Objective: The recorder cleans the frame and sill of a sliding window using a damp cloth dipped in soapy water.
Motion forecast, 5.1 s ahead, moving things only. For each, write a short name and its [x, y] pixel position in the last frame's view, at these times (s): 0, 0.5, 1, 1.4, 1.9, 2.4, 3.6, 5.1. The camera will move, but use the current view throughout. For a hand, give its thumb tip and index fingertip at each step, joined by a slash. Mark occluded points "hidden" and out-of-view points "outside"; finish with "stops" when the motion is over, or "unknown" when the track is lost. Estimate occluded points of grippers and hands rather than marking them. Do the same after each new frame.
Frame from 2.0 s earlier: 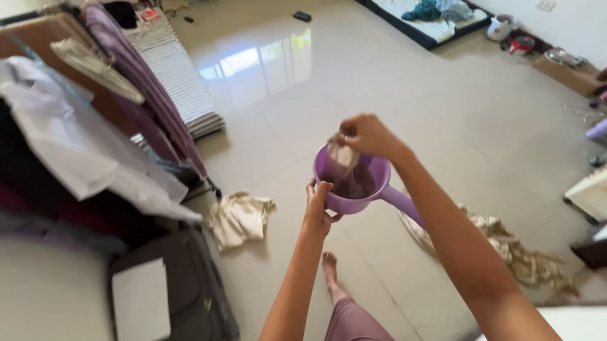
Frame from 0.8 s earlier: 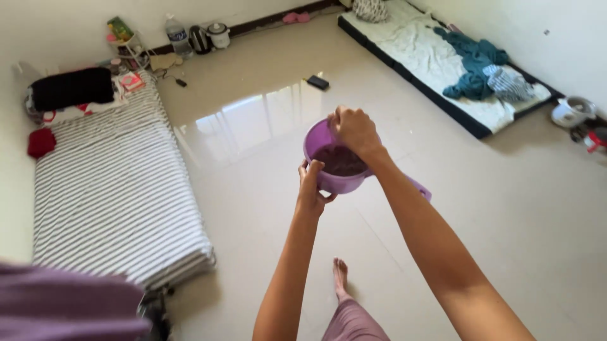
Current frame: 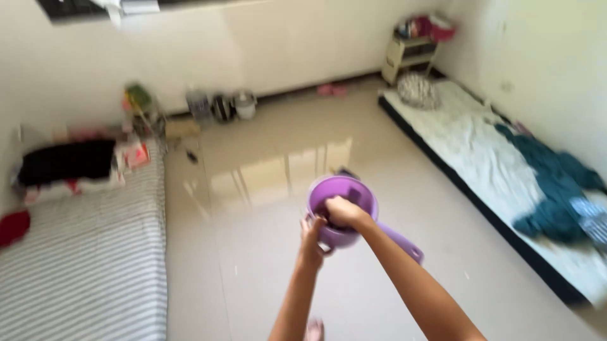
purple plastic water dipper: [342, 210] [337, 97] [325, 51] [330, 30] [342, 1] outside outside outside
small whitish cleaning cloth: [332, 150] [326, 76] [321, 42] [327, 39] outside outside outside hidden
left hand: [322, 215]/[311, 205] [321, 99]/[315, 101] [315, 51]/[309, 55] [321, 30]/[317, 35] [334, 2]/[331, 5] outside outside outside
right hand: [325, 208]/[323, 208] [323, 76]/[325, 83] [319, 47]/[317, 42] [330, 43]/[327, 37] outside outside outside outside

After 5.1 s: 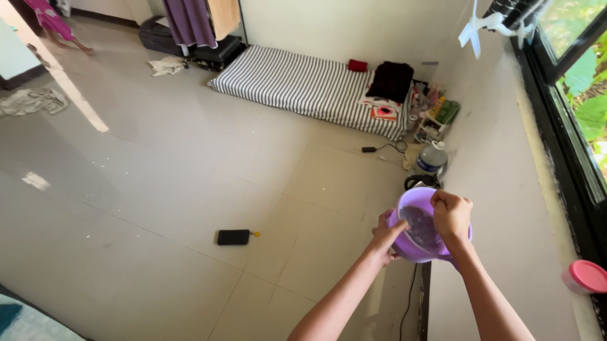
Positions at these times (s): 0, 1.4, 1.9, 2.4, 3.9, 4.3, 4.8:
purple plastic water dipper: [426, 225] outside outside outside outside outside outside
left hand: [410, 226]/[391, 210] outside outside outside outside/[488, 333] outside outside
right hand: [442, 201]/[434, 199] outside outside outside outside outside outside

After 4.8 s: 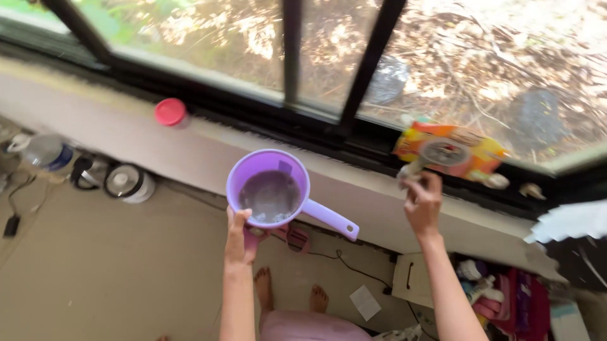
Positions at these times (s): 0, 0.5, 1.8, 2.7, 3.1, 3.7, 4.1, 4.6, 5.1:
purple plastic water dipper: [269, 189] [309, 198] [290, 192] [240, 191] [248, 194] [245, 186] [248, 179] [253, 177] [256, 174]
small whitish cleaning cloth: [411, 172] [500, 203] [421, 179] [293, 147] [344, 164] [324, 150] [319, 149] [321, 142] [359, 150]
left hand: [246, 211]/[241, 196] [288, 216]/[283, 198] [265, 211]/[262, 195] [212, 212]/[211, 194] [220, 215]/[221, 196] [216, 204]/[219, 188] [220, 196]/[222, 179] [223, 195]/[227, 177] [227, 190]/[231, 178]
right hand: [411, 190]/[403, 180] [500, 208]/[509, 208] [420, 182]/[425, 175] [295, 152]/[297, 147] [350, 172]/[345, 162] [328, 155]/[326, 145] [322, 158]/[316, 144] [322, 143]/[321, 137] [364, 151]/[365, 138]

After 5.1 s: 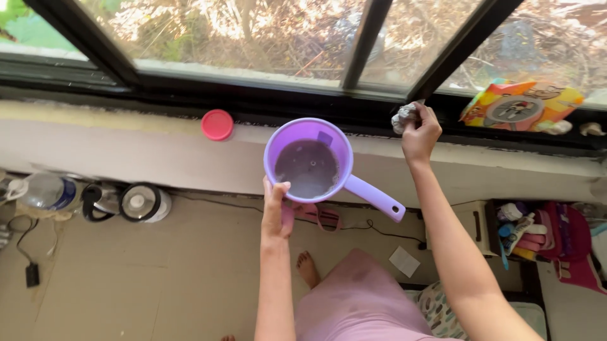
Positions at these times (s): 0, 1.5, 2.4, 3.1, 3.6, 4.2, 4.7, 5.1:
purple plastic water dipper: [309, 161] [270, 152] [329, 166] [323, 169] [311, 174] [312, 166] [318, 164] [321, 148]
small whitish cleaning cloth: [405, 117] [297, 108] [375, 130] [385, 129] [356, 127] [357, 125] [374, 117] [315, 144]
left hand: [285, 184]/[280, 169] [259, 179]/[249, 165] [319, 194]/[295, 174] [311, 197]/[293, 177] [295, 202]/[278, 184] [293, 194]/[279, 173] [298, 185]/[282, 167] [300, 165]/[285, 147]
right hand: [411, 118]/[411, 103] [300, 123]/[294, 109] [388, 137]/[380, 126] [393, 134]/[389, 122] [365, 128]/[363, 126] [362, 123]/[358, 119] [382, 118]/[362, 107] [324, 144]/[307, 128]

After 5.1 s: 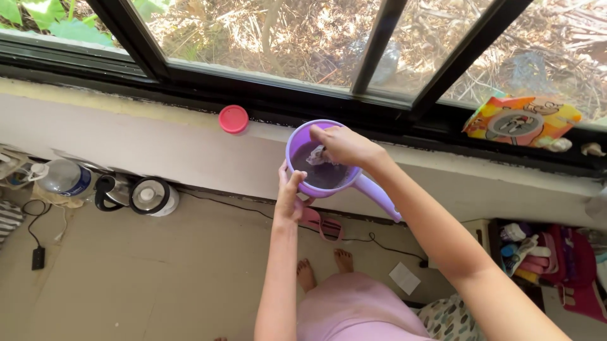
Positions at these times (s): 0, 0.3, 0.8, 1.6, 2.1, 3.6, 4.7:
purple plastic water dipper: [323, 159] [325, 159] [330, 157] [331, 157] [337, 157] [341, 158] [373, 180]
small whitish cleaning cloth: [318, 155] [321, 157] [326, 157] [311, 149] [316, 137] [320, 135] [466, 158]
left hand: [302, 173]/[290, 157] [305, 170]/[291, 156] [308, 168]/[295, 155] [308, 167]/[295, 154] [314, 166]/[301, 153] [318, 168]/[306, 152] [350, 190]/[344, 178]
right hand: [327, 156]/[312, 140] [336, 157]/[316, 150] [327, 167]/[327, 158] [310, 152]/[313, 145] [312, 136]/[316, 136] [316, 133]/[326, 146] [471, 158]/[475, 151]

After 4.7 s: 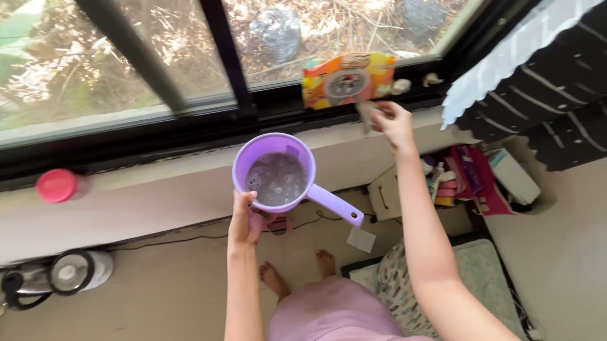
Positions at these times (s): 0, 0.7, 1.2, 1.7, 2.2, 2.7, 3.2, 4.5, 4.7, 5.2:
purple plastic water dipper: [275, 172] [272, 182] [220, 199] [107, 228] [80, 240] [87, 243] [88, 236] [100, 217] [113, 202] [183, 167]
small whitish cleaning cloth: [367, 114] [345, 123] [365, 142] [214, 153] [156, 152] [166, 152] [156, 149] [176, 156] [275, 149] [323, 132]
left hand: [251, 194]/[247, 179] [255, 208]/[248, 191] [192, 228]/[189, 208] [72, 262]/[77, 240] [48, 281]/[51, 256] [59, 285]/[61, 262] [57, 276]/[58, 252] [67, 252]/[80, 225] [85, 233]/[97, 210] [158, 197]/[165, 179]
right hand: [371, 113]/[374, 104] [343, 134]/[341, 126] [362, 142]/[367, 139] [213, 161]/[215, 158] [159, 158]/[153, 153] [179, 158]/[159, 153] [168, 163]/[152, 153] [195, 167]/[177, 158] [287, 162]/[271, 149] [324, 144]/[320, 131]

